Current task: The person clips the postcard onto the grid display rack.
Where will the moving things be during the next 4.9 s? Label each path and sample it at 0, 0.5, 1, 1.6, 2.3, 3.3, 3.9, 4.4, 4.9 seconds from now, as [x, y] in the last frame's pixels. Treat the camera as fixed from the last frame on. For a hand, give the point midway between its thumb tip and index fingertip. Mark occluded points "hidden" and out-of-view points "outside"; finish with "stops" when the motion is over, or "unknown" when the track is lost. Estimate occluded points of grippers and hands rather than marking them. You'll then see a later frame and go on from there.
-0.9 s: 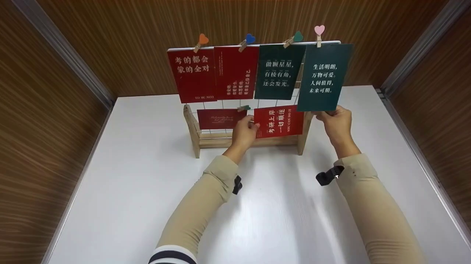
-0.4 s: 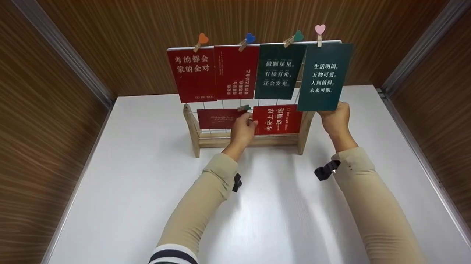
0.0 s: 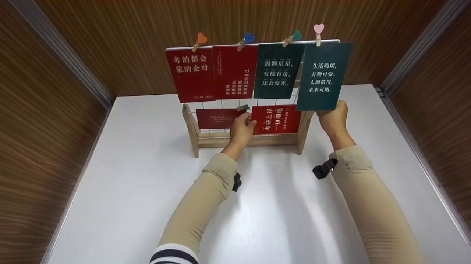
right hand: [318, 102] [312, 101] [309, 103] [313, 105] [311, 106] [308, 108] stops

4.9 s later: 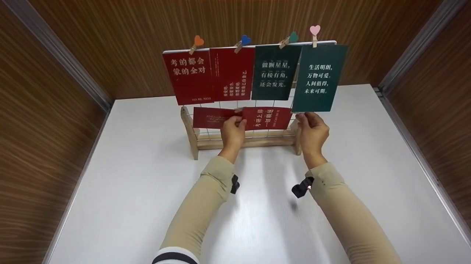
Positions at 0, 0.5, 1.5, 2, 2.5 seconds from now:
right hand: [305, 110] [306, 109] [294, 104] [288, 101] [285, 103]

